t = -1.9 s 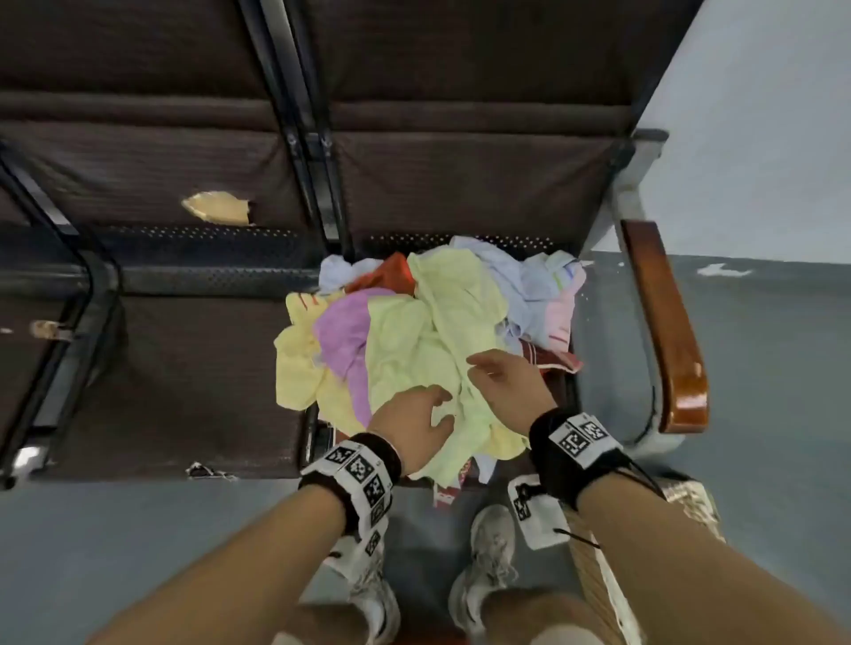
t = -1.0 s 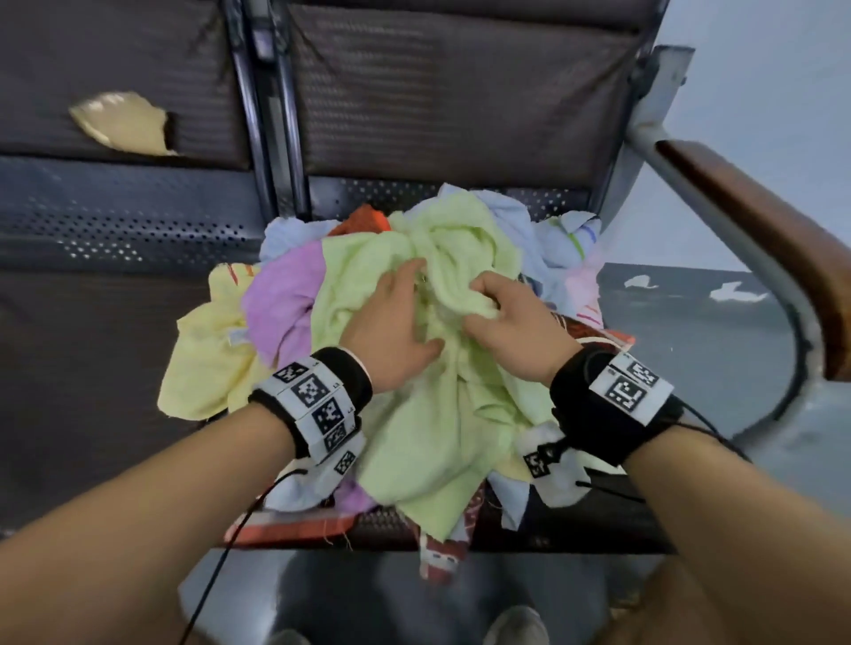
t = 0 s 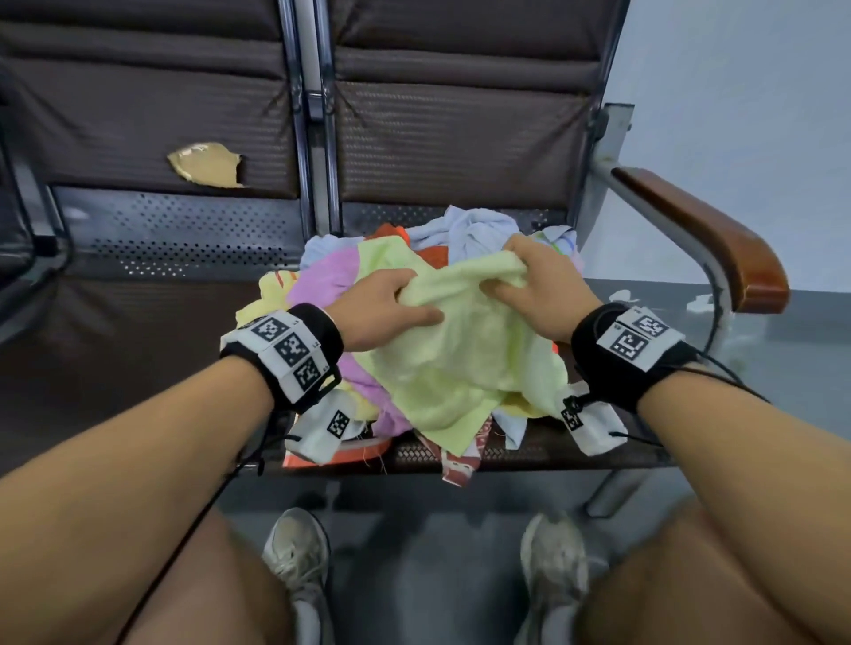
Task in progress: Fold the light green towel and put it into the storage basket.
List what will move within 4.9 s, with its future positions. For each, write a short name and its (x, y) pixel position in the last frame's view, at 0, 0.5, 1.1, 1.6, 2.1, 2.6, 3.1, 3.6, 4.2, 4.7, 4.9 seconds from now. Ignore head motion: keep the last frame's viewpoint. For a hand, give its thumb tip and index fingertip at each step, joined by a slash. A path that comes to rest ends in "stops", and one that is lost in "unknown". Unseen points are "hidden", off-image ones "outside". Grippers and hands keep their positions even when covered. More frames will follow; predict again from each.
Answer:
light green towel: (468, 326) (478, 328) (471, 324) (455, 323) (472, 335) (475, 335) (481, 319) (470, 306) (504, 302) (489, 306) (484, 298)
left hand: (441, 315)/(425, 309) (468, 339)/(466, 277) (426, 276)/(398, 293) (405, 259)/(420, 255) (465, 261)/(463, 291) (411, 252)/(438, 251) (401, 247)/(411, 240) (402, 239)/(404, 221) (376, 178)/(401, 168) (386, 206)/(399, 206) (347, 178)/(330, 181)
right hand: (483, 281)/(504, 277) (493, 295)/(476, 284) (514, 276)/(548, 275) (467, 288)/(476, 274) (473, 278)/(483, 305) (442, 277)/(450, 298) (528, 272)/(521, 292) (544, 263)/(544, 285) (566, 213)/(597, 244) (579, 209)/(579, 229) (603, 213)/(572, 211)

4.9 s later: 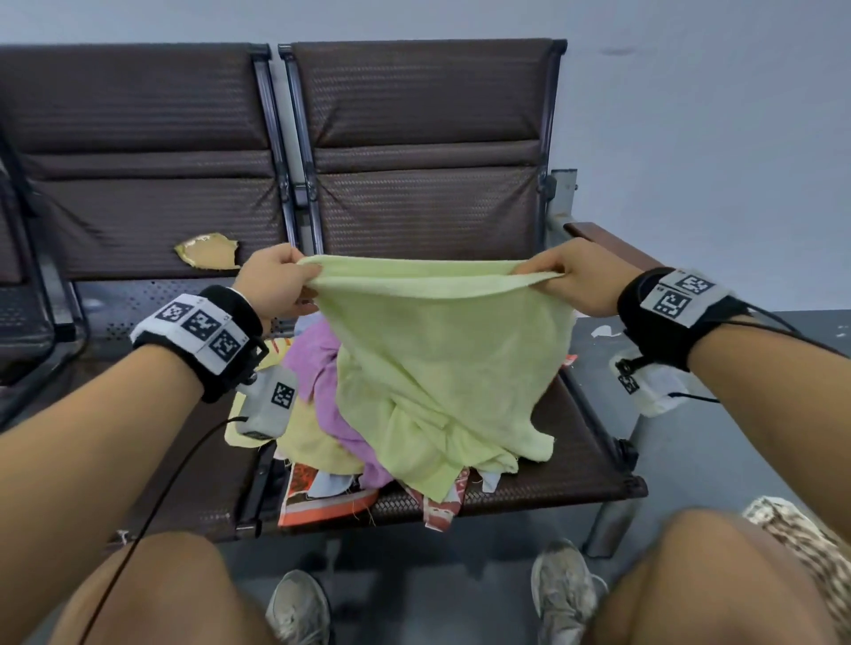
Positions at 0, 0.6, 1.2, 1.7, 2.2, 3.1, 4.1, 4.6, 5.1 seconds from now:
light green towel: (449, 352) (443, 336) (437, 294) (457, 348) (509, 351) (489, 362) (480, 376) (491, 388) (488, 396)
left hand: (320, 266)/(305, 272) (340, 269)/(342, 259) (335, 160)/(353, 170) (460, 229)/(474, 247) (463, 256)/(447, 251) (452, 377)/(445, 382) (453, 412)/(462, 374) (453, 362)/(433, 376) (445, 407)/(463, 372)
right hand: (534, 276)/(510, 276) (577, 269)/(561, 287) (534, 178)/(521, 192) (492, 247)/(494, 242) (516, 275)/(511, 274) (554, 390)/(561, 396) (502, 440)/(499, 395) (535, 380)/(537, 390) (516, 383)/(519, 377)

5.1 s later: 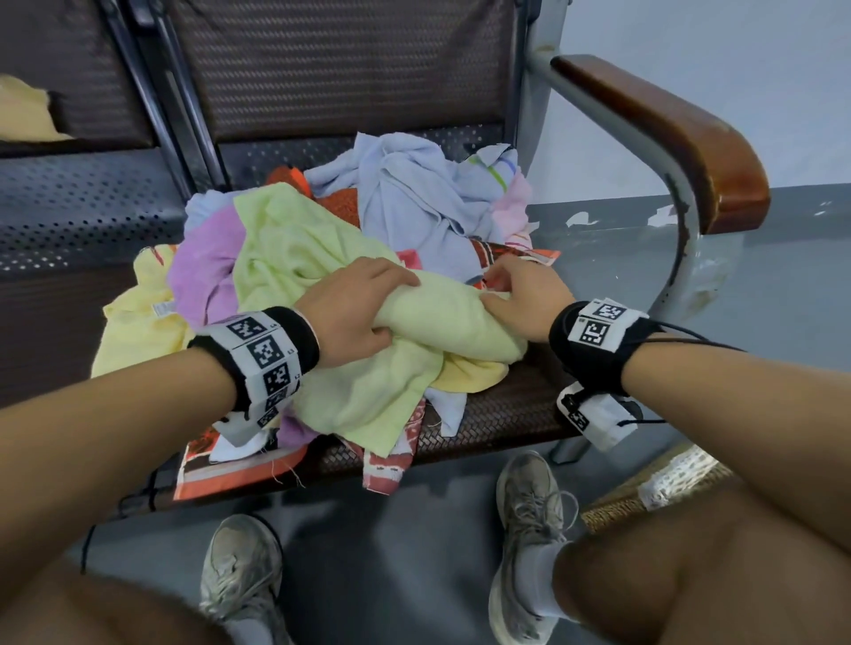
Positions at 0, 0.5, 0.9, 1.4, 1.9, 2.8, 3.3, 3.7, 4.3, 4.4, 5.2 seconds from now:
light green towel: (445, 317) (509, 252) (839, 393) (754, 537) (688, 527) (695, 502) stops
light green towel: (339, 366) (339, 366) (339, 366) (339, 366) (339, 366) (339, 366) (332, 327) (347, 339) (362, 310) (364, 308) (377, 328)
left hand: (388, 332)/(411, 283) (512, 180)/(473, 179) (829, 380)/(789, 350) (750, 510)/(722, 501) (691, 498)/(666, 494) (540, 332)/(531, 322) (329, 330)/(331, 294) (362, 295)/(359, 311) (351, 210)/(370, 192) (347, 215)/(353, 190) (332, 236)/(305, 249)
right hand: (484, 292)/(487, 283) (507, 242)/(506, 215) outside/(815, 340) (761, 515)/(736, 515) (697, 502)/(679, 526) (575, 313)/(567, 319) (356, 334)/(380, 266) (377, 256)/(382, 272) (380, 279)/(388, 256) (386, 270)/(391, 267) (410, 251)/(446, 255)

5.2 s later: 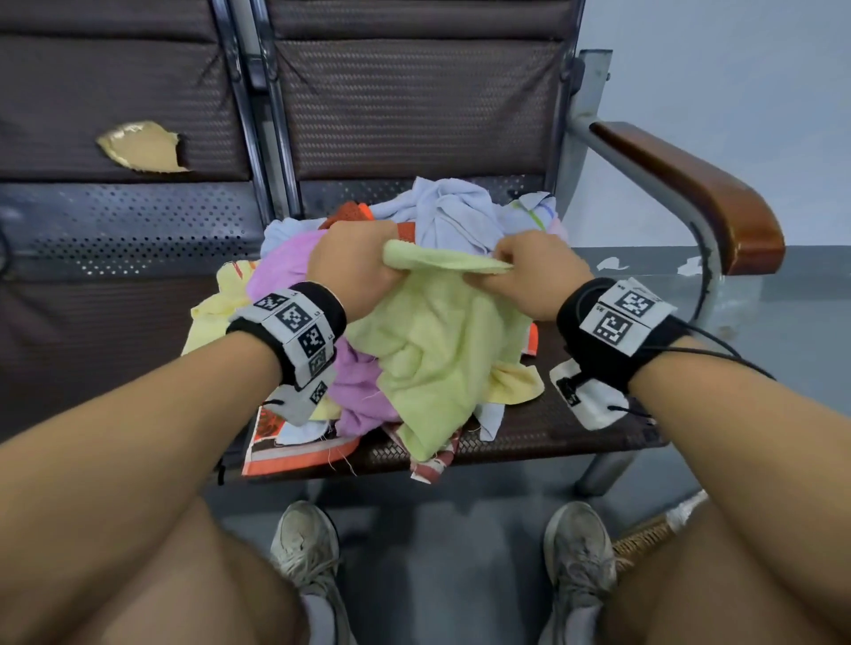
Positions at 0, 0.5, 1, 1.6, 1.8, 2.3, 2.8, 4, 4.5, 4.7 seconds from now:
light green towel: (439, 332) (455, 329) (457, 345) (448, 336) (441, 335) (449, 327) (460, 313) (450, 249) (475, 203) (486, 210)
left hand: (405, 257)/(384, 265) (407, 229)/(382, 275) (468, 227)/(474, 229) (401, 219)/(409, 205) (383, 211)/(398, 200) (351, 221)/(371, 207) (339, 223)/(359, 209) (336, 105)/(338, 84) outside/(295, 51) outside/(362, 16)
right hand: (467, 273)/(497, 278) (479, 288)/(491, 272) (444, 262)/(462, 295) (472, 253)/(492, 284) (449, 322)/(476, 316) (498, 314)/(534, 324) (513, 256)/(547, 297) (597, 122)/(603, 127) (625, 31)/(618, 95) (596, 55)/(583, 87)

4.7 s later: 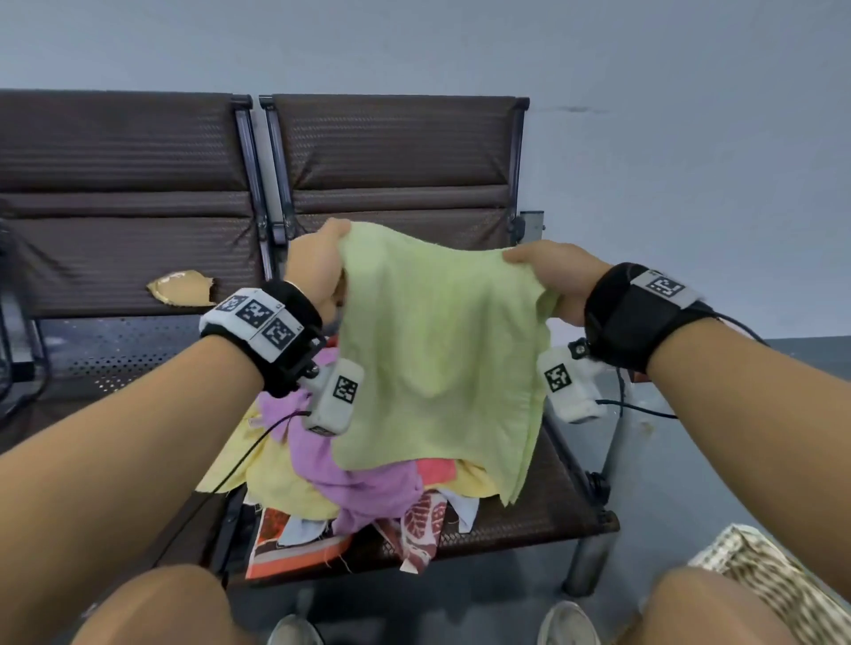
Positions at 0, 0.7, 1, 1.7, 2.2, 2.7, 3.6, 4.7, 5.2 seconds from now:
light green towel: (441, 352) (464, 383) (458, 356) (454, 422) (466, 412) (463, 410) (463, 427) (662, 476) outside
left hand: (351, 225)/(360, 239) (433, 313)/(450, 307) (429, 256)/(426, 265) (410, 419)/(417, 422) (439, 365)/(433, 375) (430, 433)/(442, 405) (440, 382)/(412, 410) (669, 455)/(671, 453) outside
right hand: (503, 258)/(502, 269) (470, 301)/(453, 303) (505, 287)/(514, 300) (493, 423)/(487, 427) (502, 386)/(504, 395) (482, 442)/(484, 420) (486, 425)/(489, 436) (663, 451)/(646, 443) outside

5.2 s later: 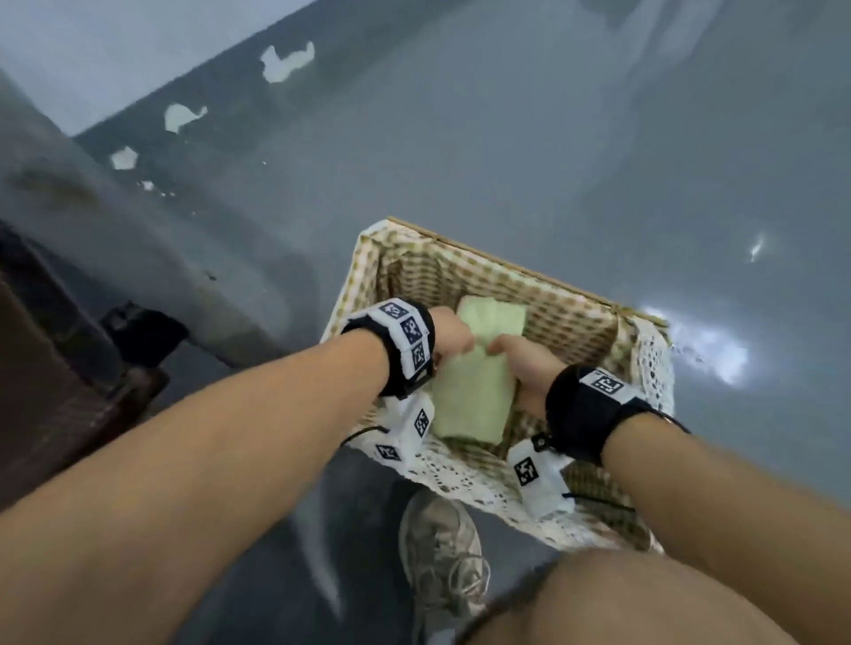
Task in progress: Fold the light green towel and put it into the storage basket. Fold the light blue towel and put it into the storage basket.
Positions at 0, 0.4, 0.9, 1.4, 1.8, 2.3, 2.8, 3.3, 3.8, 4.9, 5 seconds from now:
light green towel: (476, 372) (469, 393) (444, 380) (444, 380) hidden hidden hidden hidden hidden hidden hidden
right hand: (486, 351)/(479, 354) (471, 372)/(472, 384) (454, 303)/(457, 320) outside outside outside outside outside outside unknown

